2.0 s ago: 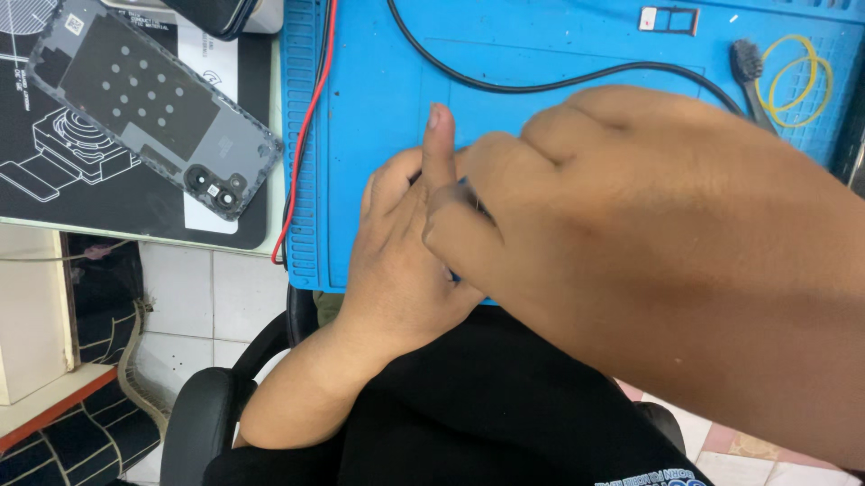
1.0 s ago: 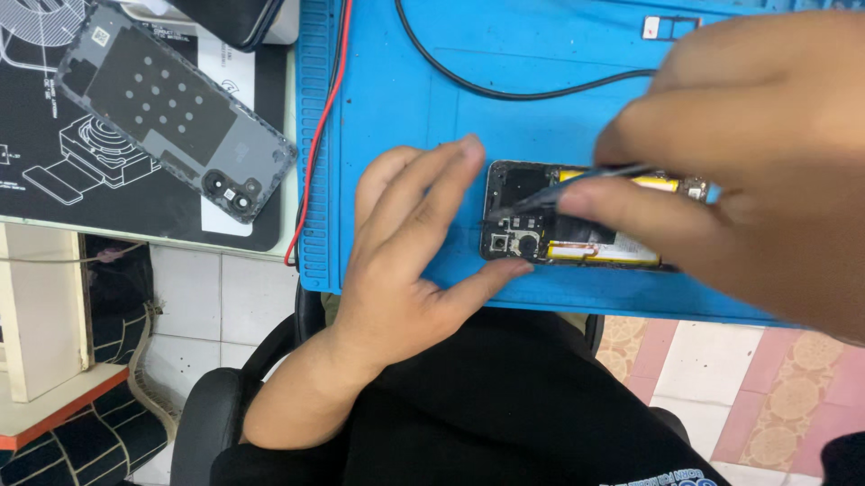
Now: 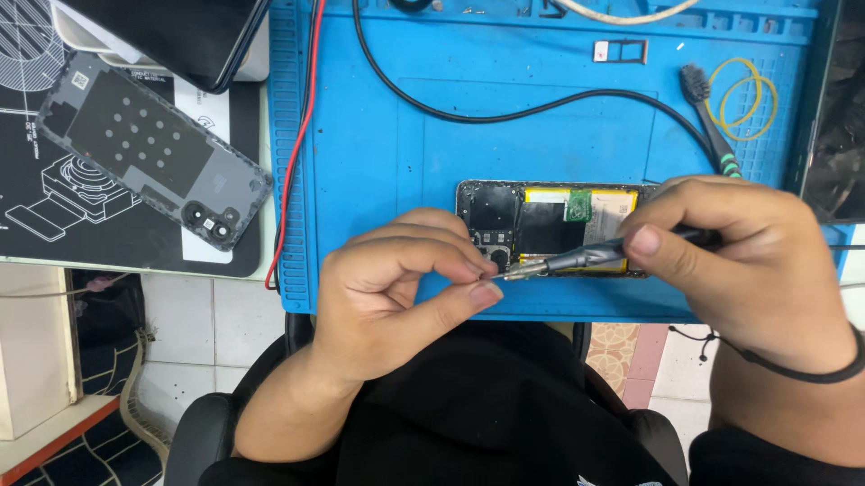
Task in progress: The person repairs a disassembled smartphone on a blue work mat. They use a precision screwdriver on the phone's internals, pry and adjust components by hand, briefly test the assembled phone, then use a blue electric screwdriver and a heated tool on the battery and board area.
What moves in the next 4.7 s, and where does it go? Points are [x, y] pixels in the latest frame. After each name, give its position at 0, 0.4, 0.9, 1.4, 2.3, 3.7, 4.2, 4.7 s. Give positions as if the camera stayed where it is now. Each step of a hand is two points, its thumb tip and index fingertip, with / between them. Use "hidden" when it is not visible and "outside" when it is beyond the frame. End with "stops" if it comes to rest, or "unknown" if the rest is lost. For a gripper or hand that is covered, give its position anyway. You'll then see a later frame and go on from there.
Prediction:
silver precision screwdriver: [601, 252] [575, 275] [579, 292] [559, 243] hidden [564, 223] [614, 243] [610, 261]
left hand: [487, 299]/[472, 282] [490, 324]/[470, 310] [492, 355]/[470, 311] [482, 294]/[394, 149] [486, 284]/[412, 152] [470, 298]/[437, 205] [504, 280]/[497, 256] [494, 294]/[472, 277]
right hand: [633, 238]/[631, 243] [601, 262]/[593, 264] [601, 269]/[600, 280] [586, 269]/[602, 242] [588, 302]/[560, 277] [564, 253]/[589, 209] [612, 255]/[624, 225] [622, 277]/[633, 235]

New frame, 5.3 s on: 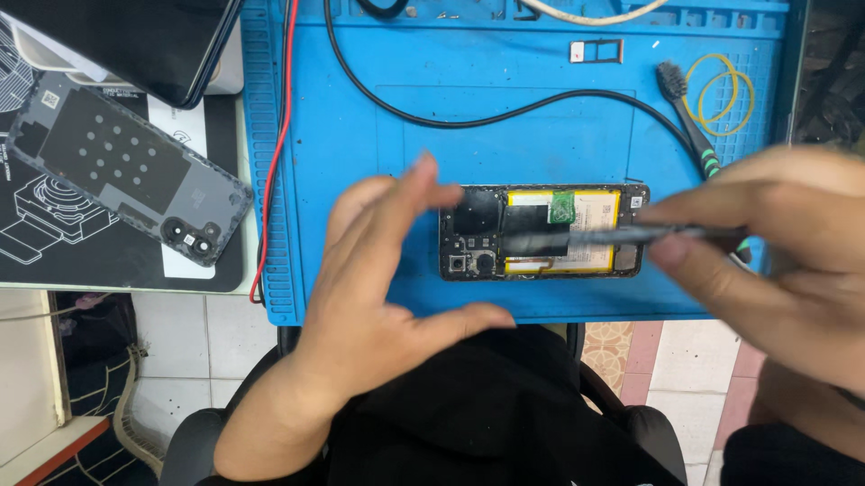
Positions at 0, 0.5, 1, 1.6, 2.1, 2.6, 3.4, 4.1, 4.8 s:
opened smartphone with exposed battery: [543, 232] [541, 232] [527, 245] [460, 262] [544, 230] stops
silver precision screwdriver: [622, 236] [509, 181] hidden hidden [598, 193] [613, 239] [626, 244] [617, 246] hidden
left hand: [496, 324]/[421, 166] [486, 294]/[384, 139] [491, 293]/[393, 138] [489, 291]/[380, 142] [477, 260]/[465, 223] [505, 271]/[493, 256] [494, 274]/[477, 255] [505, 290]/[483, 267] [480, 286]/[371, 156]
right hand: [655, 244]/[658, 211] [550, 186]/[561, 176] [522, 210]/[481, 179] [543, 213]/[536, 173] [605, 212]/[611, 155] [617, 247]/[626, 217] [653, 241]/[663, 213] [645, 254]/[648, 216] [550, 306]/[545, 282]

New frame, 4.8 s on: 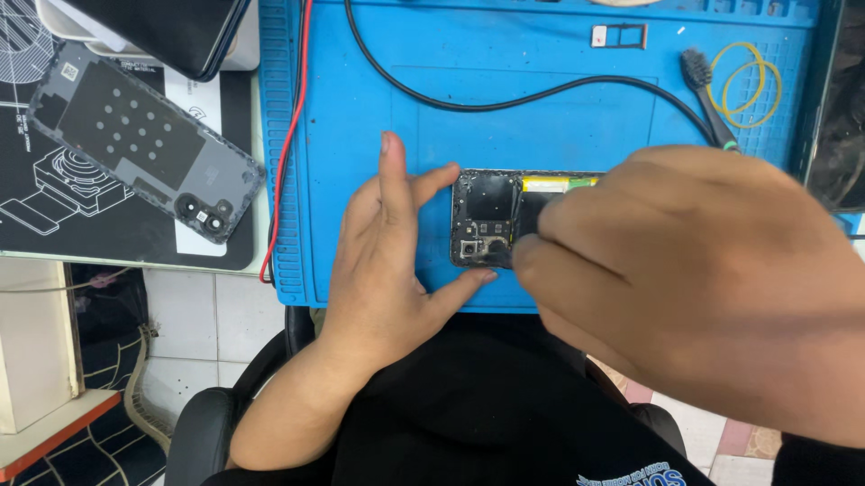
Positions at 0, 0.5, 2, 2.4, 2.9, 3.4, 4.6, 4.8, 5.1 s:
opened smartphone with exposed battery: [554, 220] [542, 219] [541, 222] [540, 216] [525, 219] [535, 223] [541, 235] [549, 223] [566, 205]
silver precision screwdriver: hidden hidden hidden [750, 133] [745, 151] [671, 155] stops
left hand: [488, 276]/[384, 139] [483, 265]/[395, 138] [477, 265]/[416, 136] [592, 334]/[630, 246] [593, 336]/[614, 223] [485, 274]/[555, 144] [542, 181]/[535, 215] [578, 173]/[547, 180] [556, 239]/[584, 160]
right hand: [559, 296]/[555, 272] [556, 313]/[536, 295] [557, 293]/[532, 241] [762, 165]/[800, 138] [743, 170]/[767, 153] [627, 235]/[641, 178] [610, 266]/[607, 220] [622, 254]/[632, 205] [628, 253]/[651, 220]

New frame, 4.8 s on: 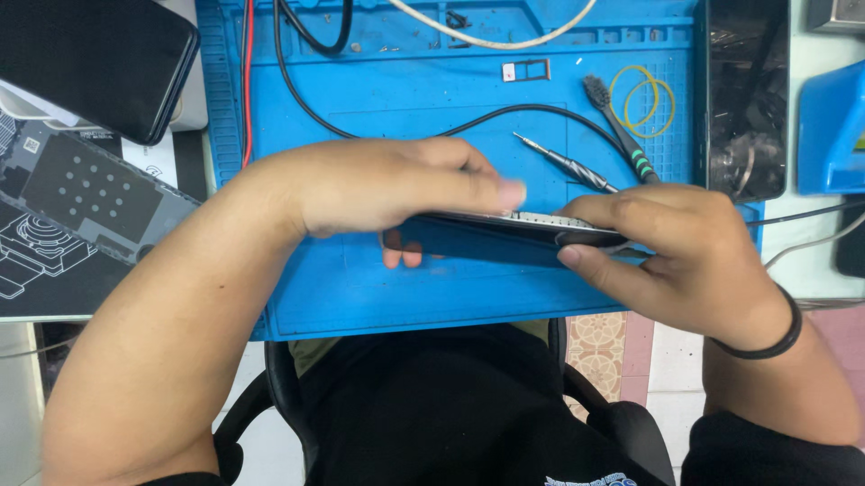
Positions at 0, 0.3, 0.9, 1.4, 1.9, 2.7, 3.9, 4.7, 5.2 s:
opened smartphone with exposed battery: [503, 238] [513, 219] [525, 228] [531, 217] [534, 184] [529, 169] [530, 180] [485, 257] [470, 258]
left hand: [512, 190]/[496, 198] [494, 251]/[515, 178] [478, 244]/[495, 205] [495, 228]/[507, 193] [517, 166]/[523, 139] [516, 132]/[515, 111] [495, 159]/[500, 121] [423, 326]/[398, 167] [321, 343]/[316, 333]
right hand: [570, 259]/[571, 213] [577, 258]/[591, 225] [566, 220]/[558, 199] [550, 211]/[537, 200] [571, 149]/[556, 138] [586, 144]/[562, 125] [590, 227]/[587, 188] [543, 290]/[533, 264] [550, 306]/[555, 276]

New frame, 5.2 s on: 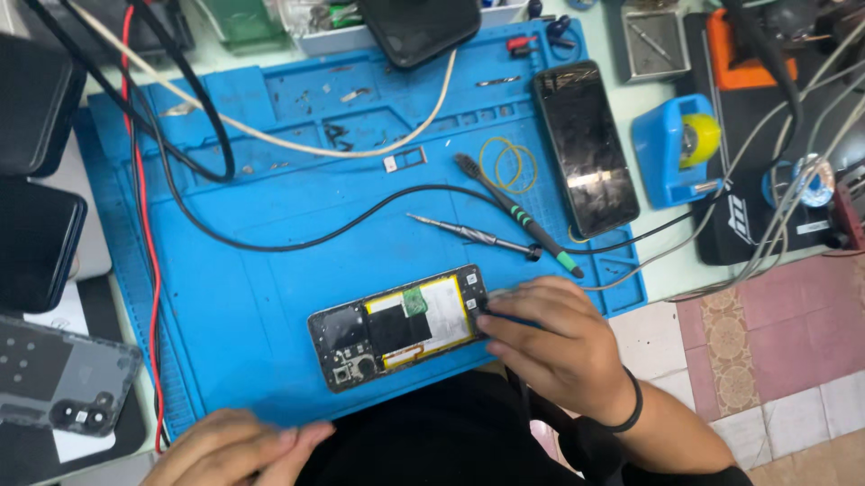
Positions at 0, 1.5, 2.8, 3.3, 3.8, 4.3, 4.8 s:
blue electric rotary tool: hidden [629, 154] [529, 464] [526, 466] [527, 465] [536, 471] [531, 460]
left hand: [283, 438]/[276, 429] [424, 413]/[405, 368] [470, 392]/[486, 326] [467, 396]/[486, 330] [469, 390]/[492, 323] [463, 380]/[490, 324] [465, 381]/[492, 326]
right hand: [492, 346]/[487, 319] [646, 161]/[671, 77] [516, 450]/[506, 395] [514, 466]/[508, 384] [517, 458]/[513, 381] [522, 464]/[521, 385] [519, 454]/[518, 376]

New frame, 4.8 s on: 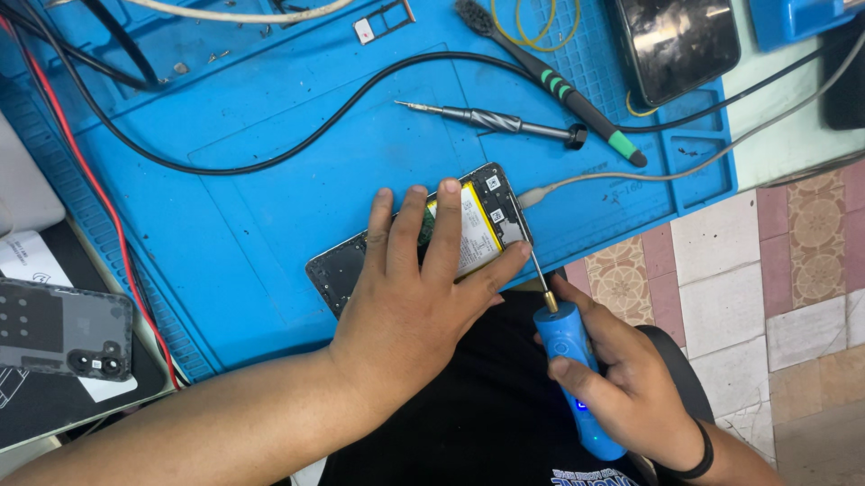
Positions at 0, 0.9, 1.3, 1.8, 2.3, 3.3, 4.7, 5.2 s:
opened smartphone with exposed battery: [418, 246] [416, 248] [417, 249] [419, 249] [419, 249] [435, 245] [432, 217] [432, 217]
blue electric rotary tool: [574, 371] [577, 374] [581, 369] [577, 358] [580, 350] [642, 311] [589, 178] [588, 178]
left hand: [498, 300]/[525, 240] [488, 297]/[523, 243] [477, 294]/[523, 243] [482, 294]/[525, 241] [490, 298]/[523, 241] [424, 323]/[417, 244] [490, 301]/[420, 187] [495, 295]/[418, 181]
right hand: [561, 366]/[560, 287] [560, 371]/[563, 286] [569, 366]/[564, 282] [562, 353]/[561, 280] [562, 345]/[555, 279] [635, 349]/[612, 261] [591, 210]/[554, 138] [590, 212]/[552, 135]

